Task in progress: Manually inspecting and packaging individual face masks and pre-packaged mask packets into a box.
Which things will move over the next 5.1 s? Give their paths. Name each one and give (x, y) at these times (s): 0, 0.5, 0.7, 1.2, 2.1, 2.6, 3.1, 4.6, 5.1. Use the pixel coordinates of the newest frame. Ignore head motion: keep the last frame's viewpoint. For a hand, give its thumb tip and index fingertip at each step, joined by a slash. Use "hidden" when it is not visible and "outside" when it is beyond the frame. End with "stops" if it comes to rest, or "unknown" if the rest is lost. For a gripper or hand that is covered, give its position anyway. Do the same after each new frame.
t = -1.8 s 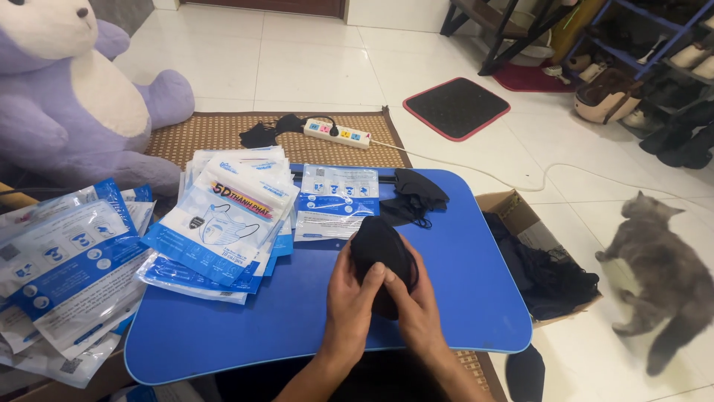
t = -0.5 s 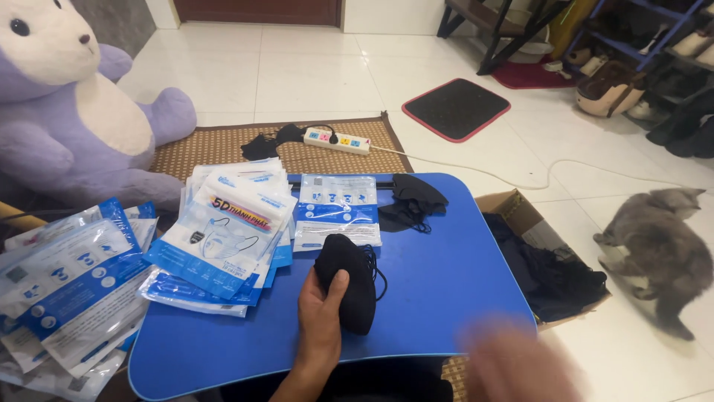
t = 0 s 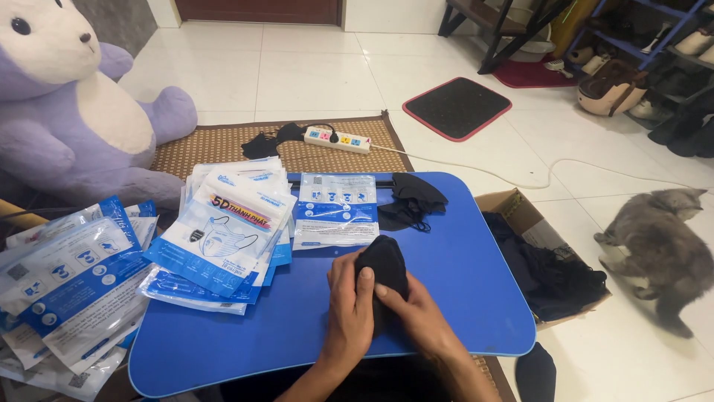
stack of black face masks: (384, 274) (412, 274) (412, 275) (408, 276) (394, 280) (395, 277) (396, 277) hidden hidden
blue and white mask packet: (336, 211) (340, 202) (338, 203) (334, 208) (347, 231) (349, 238) (357, 241) (257, 340) hidden
left hand: (370, 270)/(372, 253) (323, 241)/(328, 237) (324, 242)/(327, 242) (330, 242)/(333, 244) (353, 262)/(351, 264) (368, 269)/(366, 274) (382, 278)/(380, 278) (412, 372)/(413, 370) unknown
right hand: (381, 288)/(372, 273) (417, 271)/(407, 263) (416, 271)/(407, 262) (413, 273)/(407, 259) (396, 280)/(386, 265) (391, 271)/(389, 249) (393, 282)/(380, 252) (324, 306)/(315, 299) (191, 361)/(185, 328)

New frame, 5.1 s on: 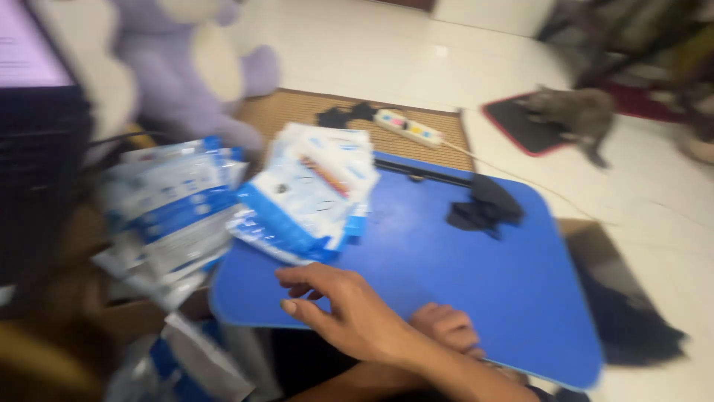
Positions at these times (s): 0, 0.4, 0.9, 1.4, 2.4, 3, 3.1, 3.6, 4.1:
blue and white mask packet: (307, 199) (307, 199) (310, 185) (310, 172) (442, 239) (439, 239) (423, 224) (408, 232) (413, 217)
right hand: (295, 304)/(286, 273) (443, 235)/(434, 220) (467, 261)/(459, 249) (463, 263)/(457, 252) (477, 253)/(469, 242) (493, 230)/(488, 219) (504, 217)/(498, 202) (486, 223)/(512, 188) (519, 205)/(514, 203)

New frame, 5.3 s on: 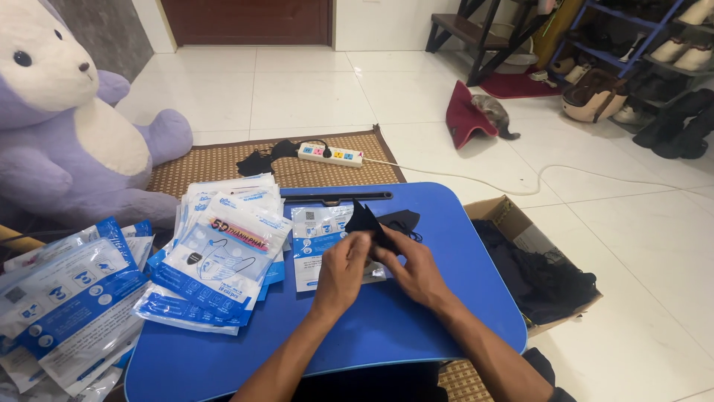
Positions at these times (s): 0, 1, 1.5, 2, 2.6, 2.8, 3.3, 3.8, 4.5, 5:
bunch of black face masks: (367, 227) (376, 236) (359, 248) (329, 291) (330, 292) (330, 292) (331, 291) (338, 297) (342, 322) (328, 297)
black face mask: (402, 222) (402, 222) (402, 222) (383, 231) (403, 239) (403, 239) (398, 235) (387, 263) (353, 260) hidden
left hand: (366, 232)/(374, 241) (370, 246)/(368, 253) (342, 249)/(347, 249) (307, 298)/(310, 289) (310, 297)/(312, 288) (310, 297)/(311, 289) (311, 297)/(313, 289) (317, 298)/(321, 293) (320, 301)/(329, 307) (296, 288)/(315, 304)
right hand: (377, 255)/(373, 228) (385, 242)/(381, 239) (398, 237)/(384, 232) (406, 247)/(385, 217) (425, 215)/(415, 208) (434, 220)/(425, 212) (422, 270)/(402, 244) (425, 241)/(425, 207) (403, 234)/(401, 219) (339, 341)/(328, 333)

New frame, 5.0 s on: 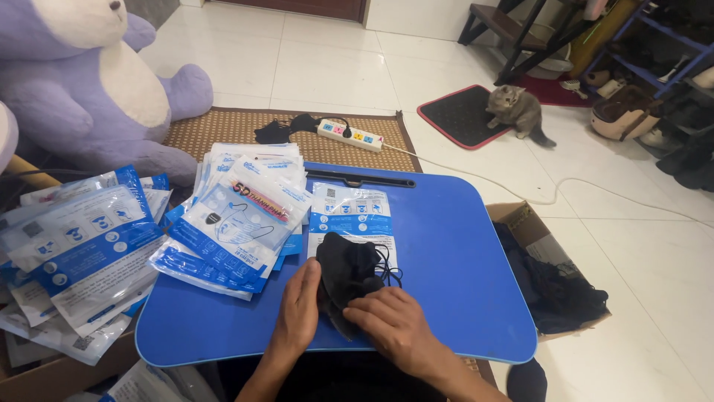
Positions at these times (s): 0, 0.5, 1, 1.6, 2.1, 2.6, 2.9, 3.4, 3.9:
bunch of black face masks: (348, 277) (353, 279) (368, 286) (386, 288) (329, 275) (315, 271) stops
left hand: (316, 264)/(330, 282) (330, 273)/(334, 285) (346, 273)/(360, 265) (376, 282)/(387, 275) (317, 275)/(313, 279) (302, 270)/(301, 276) (304, 275)/(304, 276) (307, 272)/(308, 268) (308, 274)/(305, 275)
right hand: (356, 323)/(347, 313) (379, 286)/(389, 264) (374, 277)/(374, 278) (388, 270)/(380, 276) (550, 244)/(543, 240) (541, 288)/(551, 256) (545, 267)/(544, 261) (506, 280)/(519, 273) (504, 275)/(508, 269)

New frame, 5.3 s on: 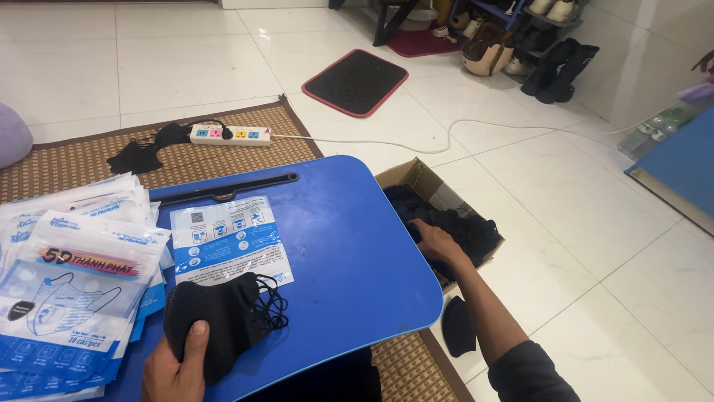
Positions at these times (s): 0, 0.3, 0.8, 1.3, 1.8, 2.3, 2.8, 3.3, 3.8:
bunch of black face masks: hidden hidden hidden (444, 205) (350, 183) (344, 194) stops
right hand: (404, 247)/(411, 223) (419, 242)/(422, 223) (421, 238)/(433, 222) (440, 212)/(451, 201) (362, 193)/(368, 174) (418, 178)/(420, 168) (446, 230)/(444, 225) (441, 227)/(440, 225) (438, 234)/(457, 210)

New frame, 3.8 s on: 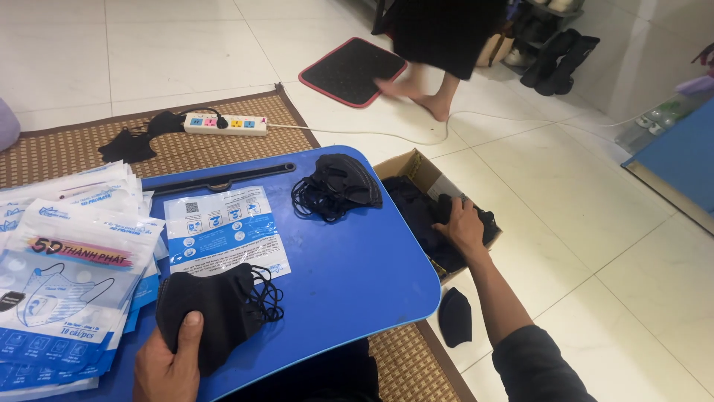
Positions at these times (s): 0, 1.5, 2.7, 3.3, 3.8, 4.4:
bunch of black face masks: (211, 313) (217, 315) (225, 322) (212, 318) (221, 314) (228, 322)
bunch of black face masks: (454, 212) (462, 189) (282, 293) stops
left hand: (193, 317)/(198, 326) (199, 322)/(203, 333) (206, 328)/(214, 338) (185, 336)/(219, 314) (222, 339)/(215, 299) (191, 351)/(221, 313)
right hand: (435, 227)/(455, 203) (477, 189)/(481, 189) (272, 283)/(262, 259) (208, 397)/(198, 339) (228, 367)/(231, 299) (235, 358)/(239, 295)

